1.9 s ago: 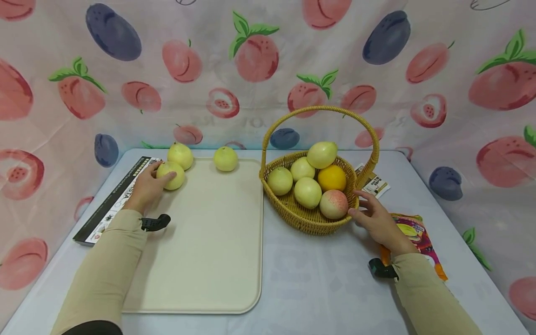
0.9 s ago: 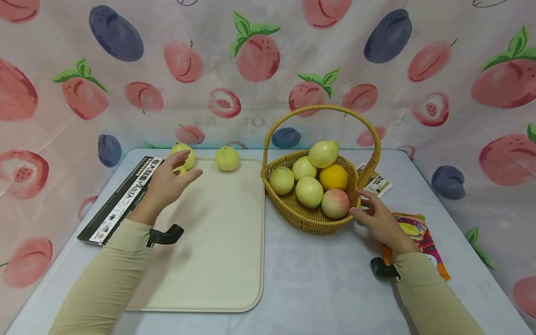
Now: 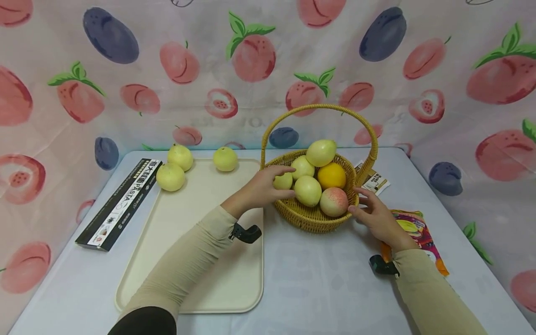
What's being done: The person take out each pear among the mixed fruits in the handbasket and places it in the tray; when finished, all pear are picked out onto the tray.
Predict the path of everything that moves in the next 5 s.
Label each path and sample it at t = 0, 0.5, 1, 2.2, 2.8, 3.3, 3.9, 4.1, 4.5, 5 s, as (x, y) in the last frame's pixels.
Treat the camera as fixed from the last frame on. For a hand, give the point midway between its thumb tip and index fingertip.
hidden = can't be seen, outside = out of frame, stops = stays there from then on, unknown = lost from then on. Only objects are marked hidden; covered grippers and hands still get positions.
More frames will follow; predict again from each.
left hand: (297, 181) (314, 185) (317, 188) (317, 195) (317, 191) (317, 197) (318, 195) (318, 192) (316, 184) (305, 181)

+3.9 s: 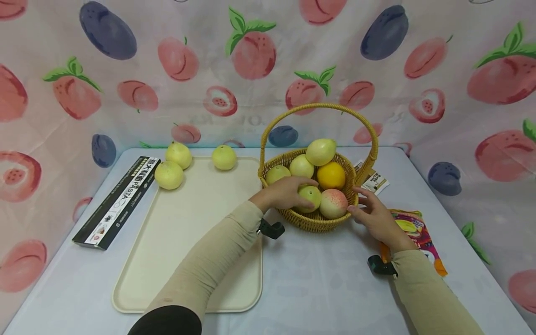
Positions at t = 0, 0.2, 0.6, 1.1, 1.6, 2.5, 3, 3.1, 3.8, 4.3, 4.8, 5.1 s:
yellow-green pear: (307, 198) (309, 195) (310, 188) (299, 189) (273, 188) (235, 187) (222, 185) (221, 184) (221, 179) stops
left hand: (317, 194) (318, 192) (316, 184) (305, 181) (279, 180) (240, 177) (226, 175) (225, 175) (224, 170) (223, 167) (223, 167) (222, 162)

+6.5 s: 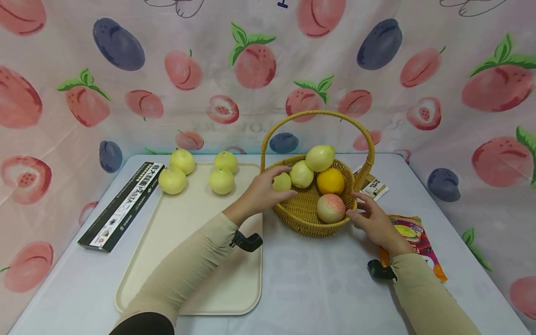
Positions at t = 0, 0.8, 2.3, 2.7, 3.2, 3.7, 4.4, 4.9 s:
yellow-green pear: (280, 184) (281, 183) hidden (292, 191) (294, 193) (298, 194) (300, 201) (301, 202)

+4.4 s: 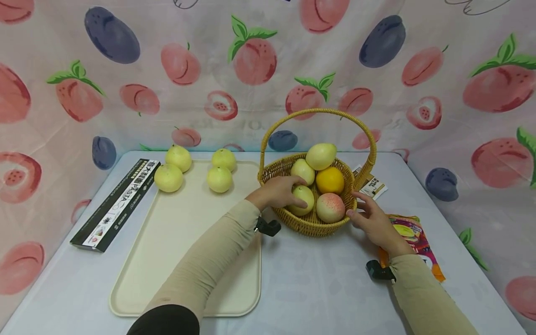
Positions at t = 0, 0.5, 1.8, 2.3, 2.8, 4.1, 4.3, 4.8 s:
yellow-green pear: (300, 200) (300, 201) (298, 189) (269, 198) (233, 204) (173, 214) (167, 212) (160, 208)
left hand: (309, 194) (309, 196) (305, 186) (274, 195) (238, 201) (179, 207) (173, 205) (166, 201)

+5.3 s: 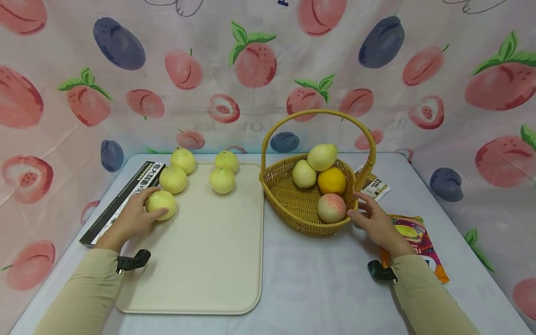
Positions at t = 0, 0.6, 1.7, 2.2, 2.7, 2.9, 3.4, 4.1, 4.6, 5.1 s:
left hand: (167, 198) (167, 194) (166, 191) (193, 182) (251, 189) (271, 189) (299, 173) (316, 159) (322, 154) (325, 155)

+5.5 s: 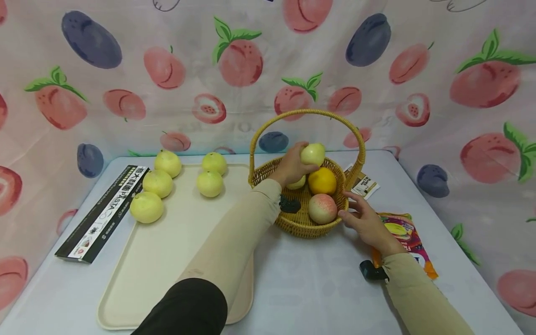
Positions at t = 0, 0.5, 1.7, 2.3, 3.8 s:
yellow-green pear: (312, 156) (309, 159) (307, 177) (299, 182) (229, 208)
left hand: (314, 155) (310, 156) (309, 171) (300, 178) (230, 206)

